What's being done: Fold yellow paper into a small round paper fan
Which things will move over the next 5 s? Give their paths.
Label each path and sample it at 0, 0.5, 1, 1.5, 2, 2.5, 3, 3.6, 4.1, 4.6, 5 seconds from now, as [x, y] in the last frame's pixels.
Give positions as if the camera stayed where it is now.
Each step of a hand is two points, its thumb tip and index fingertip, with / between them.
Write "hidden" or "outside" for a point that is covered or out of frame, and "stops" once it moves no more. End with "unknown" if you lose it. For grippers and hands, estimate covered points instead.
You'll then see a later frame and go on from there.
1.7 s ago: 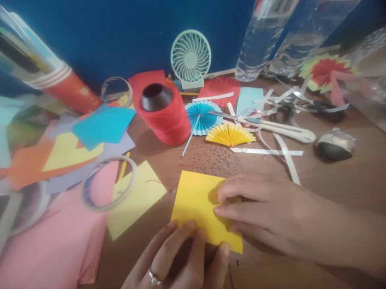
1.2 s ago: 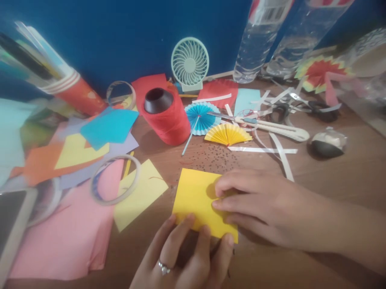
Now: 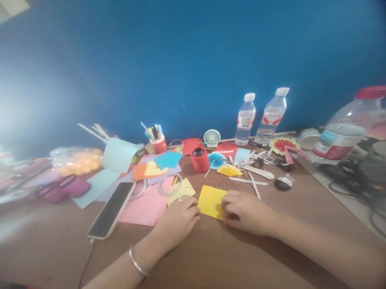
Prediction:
left hand: [200, 217]/[201, 216] [212, 217]/[213, 221] [208, 212]/[210, 217] [206, 219]/[214, 218] [205, 226]/[217, 217] [210, 221]/[215, 215] [211, 218]/[210, 221] [206, 210]/[208, 214] [207, 215]/[213, 213] [193, 219]/[201, 219] [194, 220]/[202, 220]
right hand: [226, 221]/[232, 221] [229, 214]/[233, 219] [228, 208]/[233, 217] [241, 213]/[247, 221] [231, 218]/[237, 221] [233, 219]/[236, 221] [229, 215]/[233, 218] [229, 206]/[232, 211] [226, 209]/[222, 211] [227, 210]/[222, 212] [241, 209]/[241, 215]

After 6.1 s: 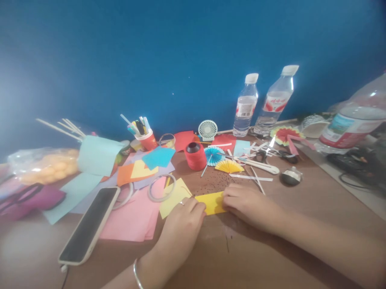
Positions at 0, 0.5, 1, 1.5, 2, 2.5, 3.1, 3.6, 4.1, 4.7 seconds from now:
left hand: [202, 213]/[205, 214] [195, 223]/[201, 218] [205, 217]/[202, 221] [201, 209]/[203, 211] [207, 212]/[215, 210] [197, 218]/[201, 215] [203, 211]/[206, 212] [201, 207]/[205, 209] [198, 213]/[204, 211] [198, 214]/[199, 218]
right hand: [226, 206]/[230, 211] [230, 207]/[222, 213] [226, 211]/[226, 214] [224, 203]/[224, 208] [223, 206]/[218, 206] [240, 203]/[235, 208] [225, 204]/[228, 208] [224, 201]/[227, 205] [232, 203]/[226, 208] [236, 200]/[233, 202]

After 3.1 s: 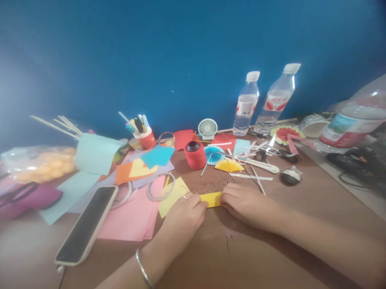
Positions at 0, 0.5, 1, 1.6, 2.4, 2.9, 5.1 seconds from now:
bright yellow paper square: [213, 200] [213, 202] [213, 201] [213, 209] [216, 215] stops
left hand: [203, 211]/[205, 212] [201, 207]/[205, 209] [197, 212]/[203, 210] [197, 213]/[198, 218] [201, 216]/[205, 220] [203, 221]/[210, 221] [202, 220]/[211, 222]
right hand: [225, 204]/[227, 208] [224, 200]/[227, 204] [231, 202]/[226, 207] [236, 199]/[233, 201] [238, 184]/[234, 188] [247, 168]/[245, 171] [291, 156]/[296, 161]

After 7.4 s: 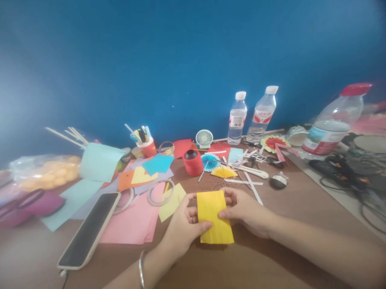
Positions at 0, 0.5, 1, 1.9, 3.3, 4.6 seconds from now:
bright yellow paper square: [214, 217] [212, 211] [209, 206] [213, 211] [214, 205] [217, 209]
left hand: [212, 221]/[199, 197] [203, 211]/[196, 196] [199, 209]/[195, 199] [214, 248]/[215, 222] [210, 233]/[218, 220] [220, 248]/[215, 217]
right hand: [220, 219]/[216, 201] [222, 208]/[217, 198] [221, 201]/[224, 196] [232, 216]/[235, 225] [228, 206]/[230, 209] [227, 203]/[220, 205]

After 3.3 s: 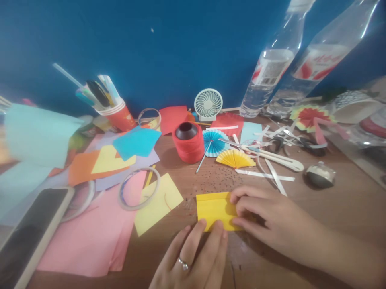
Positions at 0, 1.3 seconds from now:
bright yellow paper square: [218, 211] [224, 221]
left hand: [212, 258]/[225, 236] [228, 287]/[220, 234]
right hand: [241, 216]/[245, 222] [243, 218]/[231, 216]

